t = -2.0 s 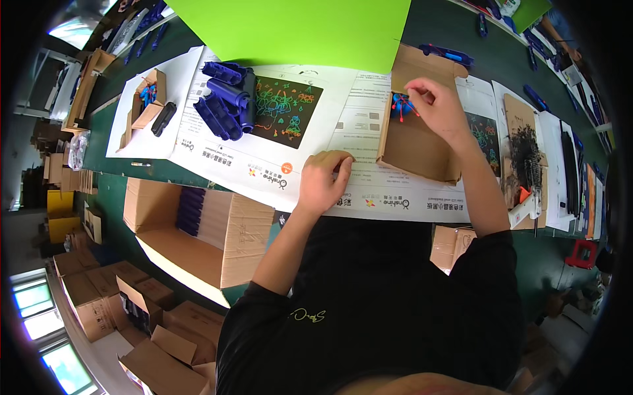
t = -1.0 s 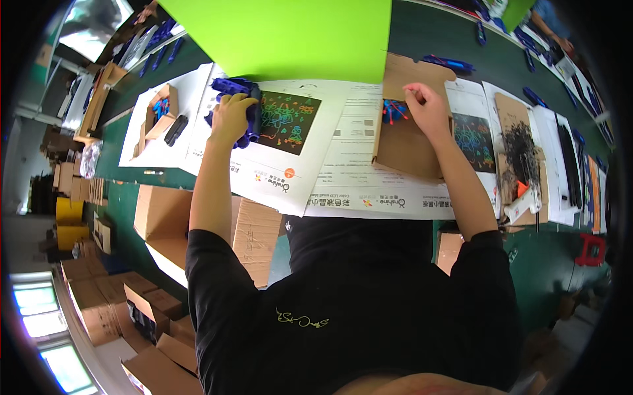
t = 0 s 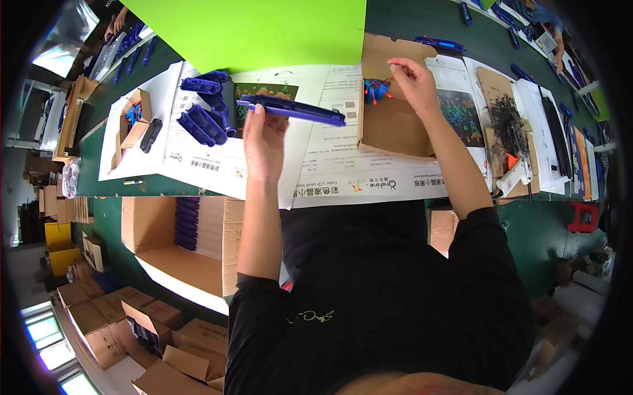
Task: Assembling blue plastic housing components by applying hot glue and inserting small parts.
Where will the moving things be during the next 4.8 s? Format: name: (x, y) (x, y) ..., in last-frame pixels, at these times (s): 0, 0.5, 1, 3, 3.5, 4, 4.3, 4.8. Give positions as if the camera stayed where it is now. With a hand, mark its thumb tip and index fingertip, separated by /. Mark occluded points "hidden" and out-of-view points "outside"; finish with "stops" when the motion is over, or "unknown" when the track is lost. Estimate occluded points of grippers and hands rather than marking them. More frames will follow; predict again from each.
blue plastic housing shell: (293, 110) (308, 142) stops
left hand: (259, 107)/(267, 92) (275, 128)/(294, 117) stops
right hand: (393, 68)/(389, 64) (394, 70)/(390, 59) (396, 117)/(382, 104) (389, 177)/(383, 166) (387, 179)/(389, 173) (386, 171)/(381, 163) (389, 171)/(384, 163) (390, 176)/(387, 169)

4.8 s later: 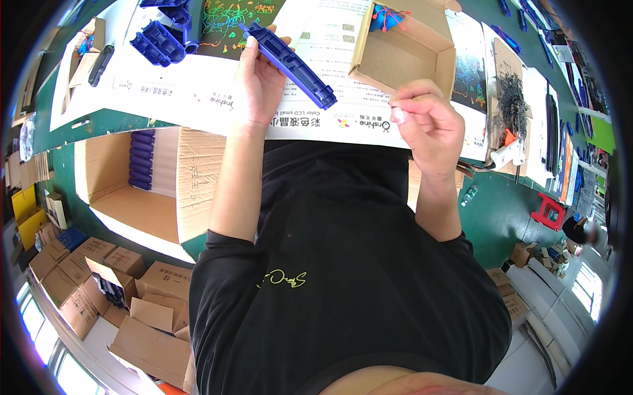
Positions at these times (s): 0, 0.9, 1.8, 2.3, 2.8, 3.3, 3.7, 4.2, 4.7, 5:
blue plastic housing shell: (291, 65) (293, 65) (305, 81) (298, 92) (301, 88) (302, 88) (303, 88) (304, 64) (289, 70) (296, 72)
left hand: (251, 40)/(275, 31) (249, 40)/(274, 31) (284, 45)/(312, 35) (280, 59)/(305, 50) (284, 55)/(310, 45) (287, 56)/(311, 47) (285, 57)/(310, 47) (298, 32)/(312, 26) (272, 40)/(297, 35) (282, 40)/(304, 38)
right hand: (396, 117)/(396, 108) (404, 117)/(403, 114) (514, 132)/(510, 120) (510, 127)/(500, 128) (489, 118)/(489, 111) (481, 121)/(482, 123) (493, 124)/(485, 132) (471, 113)/(470, 105) (498, 130)/(488, 144) (480, 132)/(478, 127)

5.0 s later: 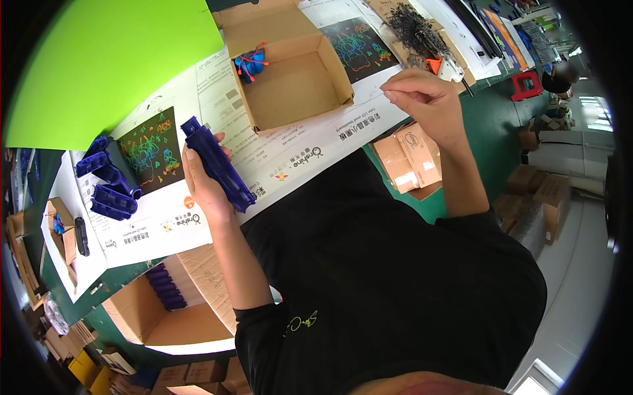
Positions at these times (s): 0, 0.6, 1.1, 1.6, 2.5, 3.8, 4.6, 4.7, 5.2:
blue plastic housing shell: (218, 165) (217, 164) (219, 169) (224, 163) (224, 159) (223, 165) (230, 158) stops
white hot glue gun with orange trigger: (440, 56) (440, 56) (440, 56) (440, 58) (447, 40) (471, 52) (322, 92) (318, 93) (312, 99)
left hand: (189, 151)/(204, 133) (189, 150)/(204, 133) (191, 156)/(200, 137) (195, 150)/(203, 131) (198, 146)/(205, 127) (194, 156)/(205, 129) (199, 149)/(221, 128) (200, 148)/(223, 128) (198, 147)/(223, 134)
right hand: (391, 96)/(386, 93) (399, 103)/(404, 99) (426, 101)/(421, 106) (449, 67)/(454, 91) (443, 68)/(456, 58) (459, 76)/(458, 63) (349, 151)/(319, 127) (341, 147)/(315, 129) (336, 146)/(314, 132)

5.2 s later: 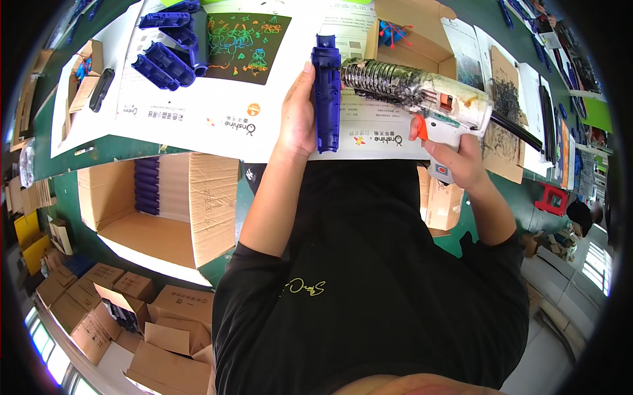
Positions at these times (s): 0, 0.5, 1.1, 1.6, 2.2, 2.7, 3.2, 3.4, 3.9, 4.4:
white hot glue gun with orange trigger: (432, 97) (427, 119) (425, 120) (428, 117) (430, 99) (430, 110) (433, 89) (425, 93) (446, 90) (532, 133)
left hand: (303, 66)/(332, 71) (304, 67)/(332, 62) (307, 66)/(333, 61) (308, 66)/(334, 61) (310, 65)/(335, 67) (309, 66)/(335, 63) (315, 67)/(338, 67) (310, 68)/(334, 71) (306, 67)/(333, 68) (300, 69)/(330, 67)
right hand: (431, 145)/(420, 123) (434, 166)/(423, 137) (435, 163)/(425, 134) (439, 162)/(429, 133) (437, 146)/(429, 118) (440, 156)/(431, 129) (439, 139)/(432, 111) (436, 139)/(427, 106) (452, 137)/(446, 100) (528, 142)/(527, 133)

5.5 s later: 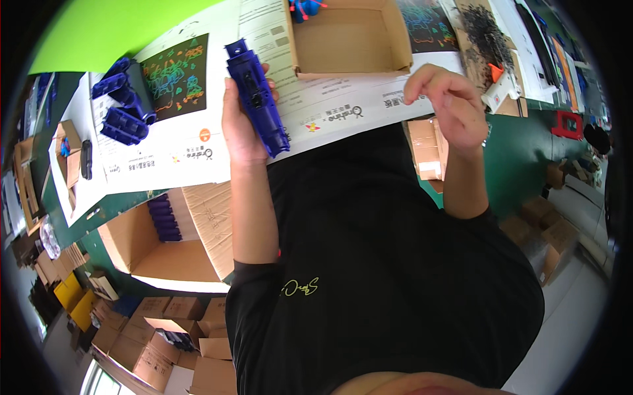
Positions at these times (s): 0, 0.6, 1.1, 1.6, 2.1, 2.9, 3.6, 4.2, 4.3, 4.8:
blue plastic housing shell: (257, 99) (258, 99) (260, 98) (262, 97) (270, 93) (277, 89) stops
light blue battery with red wire: hidden hidden hidden hidden outside outside (309, 106) (275, 86) stops
right hand: (447, 99)/(438, 110) (421, 89)/(408, 91) (412, 96)/(418, 90) (411, 62)/(411, 67) (319, 13)/(328, 3) outside (303, 104)/(288, 92) (260, 86)/(249, 79) (262, 89)/(252, 78) (270, 91)/(246, 49)

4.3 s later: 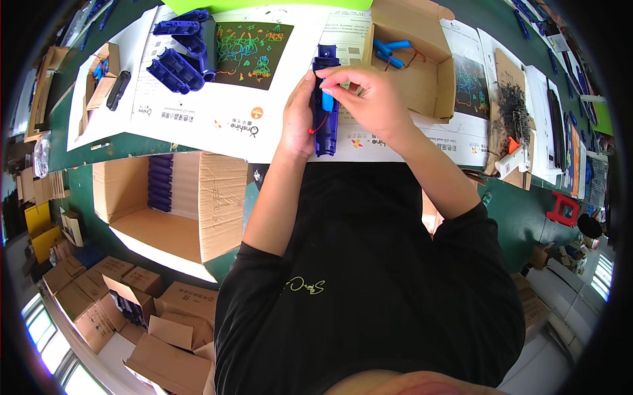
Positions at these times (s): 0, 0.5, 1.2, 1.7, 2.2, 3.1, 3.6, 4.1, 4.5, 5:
blue plastic housing shell: (325, 101) (324, 102) (388, 60) (453, 5) (457, 17) stops
white hot glue gun with orange trigger: (519, 142) (519, 142) (519, 142) hidden hidden (514, 139) (532, 127) (557, 164) (571, 171) (540, 119)
light blue battery with red wire: (327, 98) (324, 96) (381, 65) (453, 5) (463, 19) stops
blue plastic housing shell: (177, 29) (177, 29) (177, 29) (177, 29) (177, 29) (177, 29) (177, 29) (179, 24) (113, 61) (310, 45)
left hand: (305, 75)/(327, 70) (330, 88)/(334, 74) (370, 89)/(332, 34) (302, 88)/(305, 74) (295, 87)/(297, 76) (154, 60)/(138, 57) (176, 31)/(156, 52) (178, 20)/(167, 38) (112, 78)/(129, 85) (313, 91)/(315, 95)
right hand: (330, 93)/(326, 81) (337, 98)/(332, 54) (385, 42)/(379, 34) (465, 8)/(464, 12) outside (515, 145)/(514, 173) (515, 142)/(524, 150) (534, 164)/(533, 156) (545, 175)/(549, 160) (515, 153)/(515, 120)

